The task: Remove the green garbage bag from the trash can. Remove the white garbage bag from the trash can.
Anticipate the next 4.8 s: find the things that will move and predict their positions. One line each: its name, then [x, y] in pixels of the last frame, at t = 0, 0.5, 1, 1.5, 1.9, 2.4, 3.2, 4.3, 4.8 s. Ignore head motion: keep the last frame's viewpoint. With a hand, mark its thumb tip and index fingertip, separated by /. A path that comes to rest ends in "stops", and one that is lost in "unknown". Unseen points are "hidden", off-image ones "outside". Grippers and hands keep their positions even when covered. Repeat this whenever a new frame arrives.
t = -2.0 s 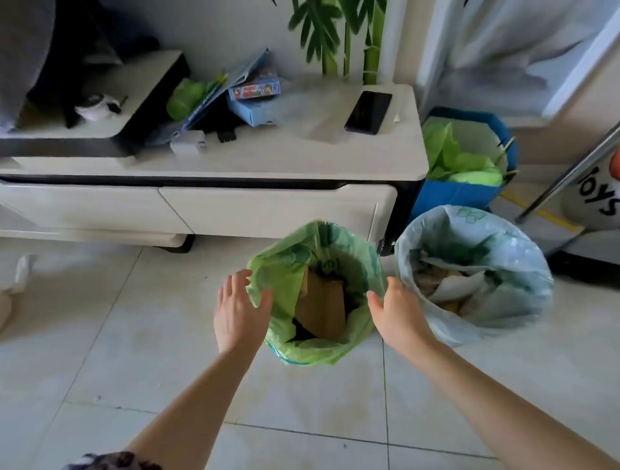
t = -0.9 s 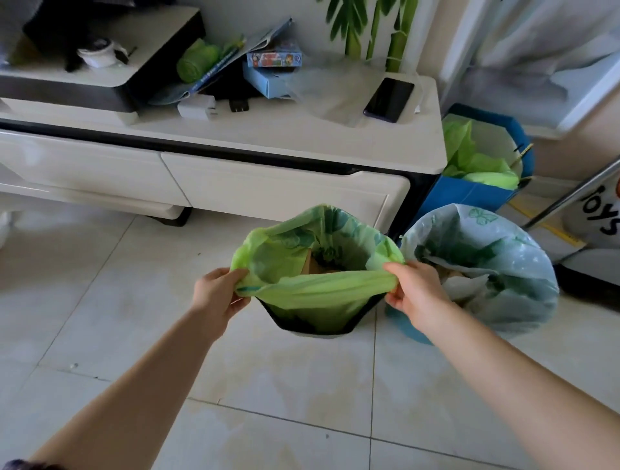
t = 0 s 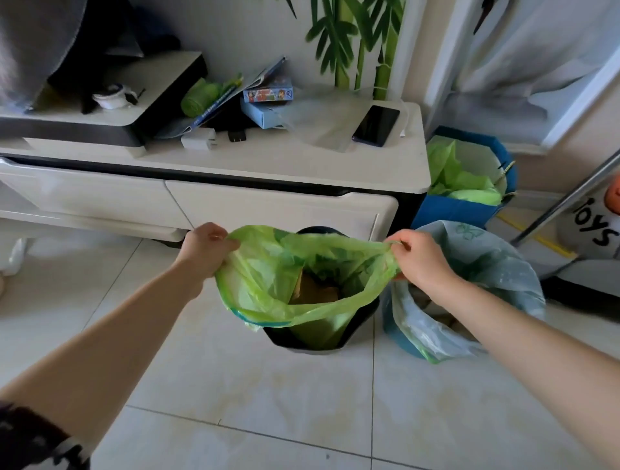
green garbage bag: [308, 281] [303, 280] [286, 251] [259, 368] [281, 453] [290, 371] [289, 375] [303, 418] [303, 418]
left hand: [236, 242]/[232, 235] [207, 227]/[213, 218] [99, 135]/[100, 111] outside [77, 337]/[73, 331] [156, 317]/[158, 316] [180, 329]/[178, 328] [374, 321]/[382, 325] [408, 286]/[405, 303]
right hand: [398, 242]/[385, 243] [406, 232]/[395, 225] [479, 125]/[461, 117] outside [495, 313]/[468, 313] [414, 307]/[416, 313] [390, 331]/[385, 330] [556, 369]/[558, 375] [532, 315]/[519, 328]

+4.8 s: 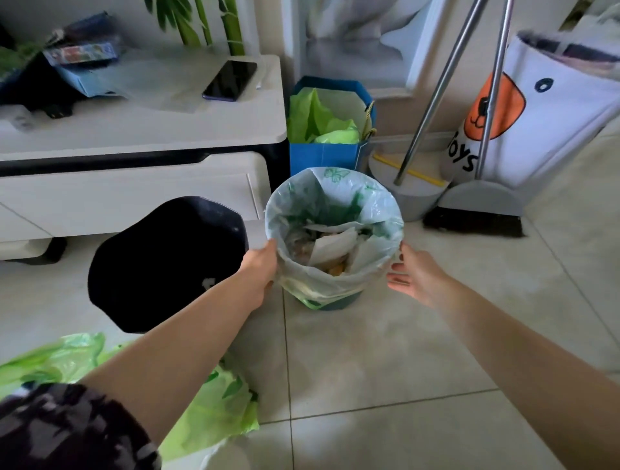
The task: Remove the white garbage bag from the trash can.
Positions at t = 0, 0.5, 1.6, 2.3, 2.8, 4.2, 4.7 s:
white garbage bag with green drawstrings: [333, 235] [337, 226] [338, 220] [350, 158] [397, 184] [321, 370] [324, 397]
left hand: [273, 239]/[280, 258] [272, 230]/[269, 231] [260, 200]/[259, 200] [152, 14]/[163, 16] outside [163, 324]/[164, 327] [186, 345]/[190, 340]
right hand: [393, 239]/[390, 256] [397, 236]/[395, 234] [427, 205]/[414, 195] [565, 15]/outside outside [481, 333]/[478, 326] [452, 373]/[435, 357]

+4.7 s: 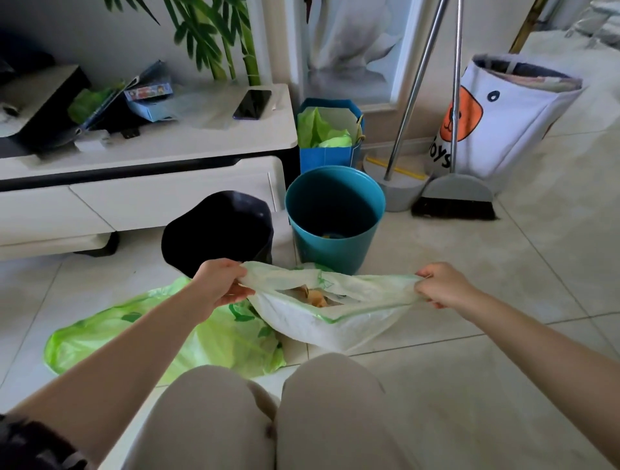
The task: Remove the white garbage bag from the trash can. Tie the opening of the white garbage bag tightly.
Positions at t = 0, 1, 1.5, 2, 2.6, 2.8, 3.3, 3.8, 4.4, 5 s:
white garbage bag with green drawstrings: [334, 305] [341, 319] [346, 300] [341, 296] [341, 299] [341, 304] [340, 291] [330, 295] [326, 318] [333, 337]
left hand: [244, 273]/[246, 270] [326, 338]/[290, 334] [308, 308]/[304, 308] [332, 302]/[316, 311] [331, 271]/[335, 304] [319, 295]/[329, 298] [315, 274]/[314, 277] [287, 261]/[293, 257] [269, 186]/[269, 176] [301, 203]/[327, 176]
right hand: [419, 288]/[408, 281] [350, 277]/[353, 282] [353, 245]/[357, 250] [345, 239]/[346, 244] [338, 242]/[337, 248] [340, 247]/[339, 252] [353, 242]/[351, 240] [375, 218]/[371, 225] [381, 160]/[371, 170] [331, 197]/[326, 207]

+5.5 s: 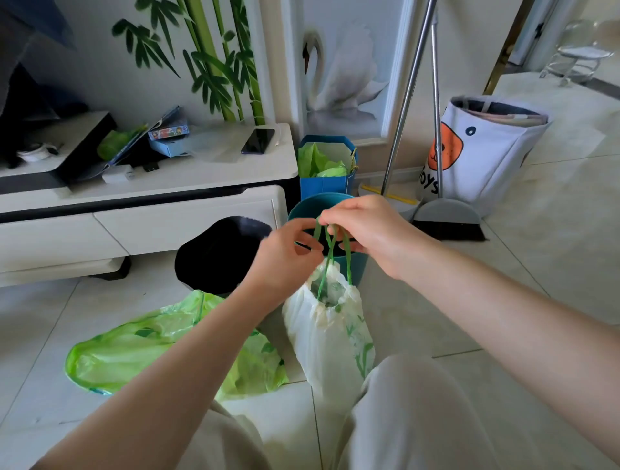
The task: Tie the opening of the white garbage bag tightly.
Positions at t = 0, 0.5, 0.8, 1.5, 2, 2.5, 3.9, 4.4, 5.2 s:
white garbage bag with green drawstrings: [329, 329] [345, 330] [348, 329] [347, 324] [340, 319] [339, 326] [321, 340] [316, 342] [317, 345]
left hand: [317, 251]/[326, 225] [348, 249]/[341, 264] [346, 268]/[346, 264] [341, 267]/[349, 287] [316, 281]/[318, 274] [334, 278]/[334, 270] [317, 277]/[313, 295] [304, 274]/[302, 289] [311, 278]/[313, 289]
right hand: [318, 218]/[319, 230] [330, 195]/[325, 205] [347, 165]/[345, 175] [342, 182]/[344, 192] [336, 178]/[335, 187] [320, 183]/[321, 190] [321, 206]/[323, 204] [306, 289]/[314, 297] [310, 294]/[303, 283]

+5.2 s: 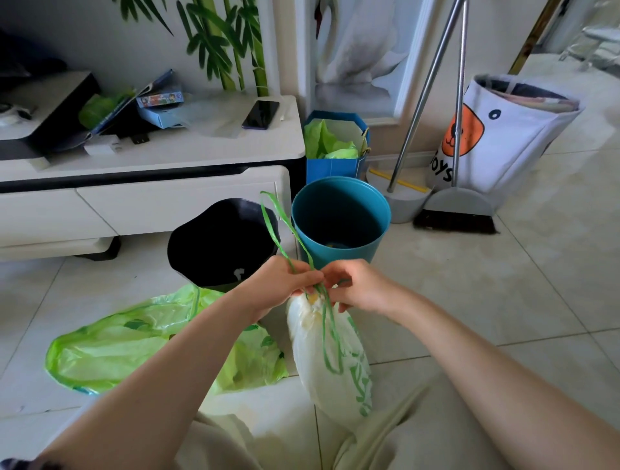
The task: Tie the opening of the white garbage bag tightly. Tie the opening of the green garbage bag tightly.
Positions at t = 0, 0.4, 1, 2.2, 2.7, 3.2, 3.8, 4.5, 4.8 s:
green garbage bag: [150, 337] [150, 337] [150, 337] [150, 337] [150, 337] [150, 337] [150, 337] [138, 354] [137, 355]
left hand: [323, 277]/[325, 289] [326, 288]/[326, 289] [317, 281]/[313, 276] [322, 287]/[317, 287] [327, 284]/[328, 283] [313, 320]/[315, 327] [184, 291]/[188, 296] [97, 378]/[66, 387] [99, 377]/[85, 384]
right hand: [321, 294]/[314, 282] [320, 293]/[321, 288] [325, 280]/[323, 281] [355, 254]/[372, 264] [389, 227]/[361, 247] [401, 252]/[387, 255] [324, 268]/[314, 264] [151, 299]/[187, 288] [197, 299]/[198, 290]

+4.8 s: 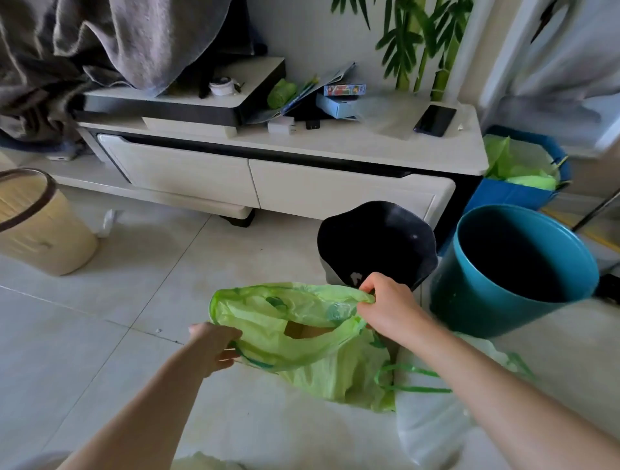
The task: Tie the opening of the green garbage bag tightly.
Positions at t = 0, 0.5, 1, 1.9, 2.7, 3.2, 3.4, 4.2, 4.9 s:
green garbage bag: [305, 341] [324, 363] [323, 374] [294, 362] [316, 403] [313, 393] [310, 406] outside outside
left hand: [241, 338]/[225, 338] [257, 344]/[256, 332] [275, 331]/[279, 329] [257, 315]/[261, 316] [276, 327]/[281, 320] [270, 319]/[277, 309] [270, 321]/[278, 312] [242, 246]/[249, 240] [307, 267]/[344, 240]
right hand: [361, 302]/[359, 291] [374, 325]/[365, 306] [359, 329]/[388, 339] [318, 298]/[328, 298] [306, 349]/[332, 325] [330, 302]/[313, 296] [337, 297]/[330, 311] [349, 219]/[349, 225] [348, 245]/[345, 262]

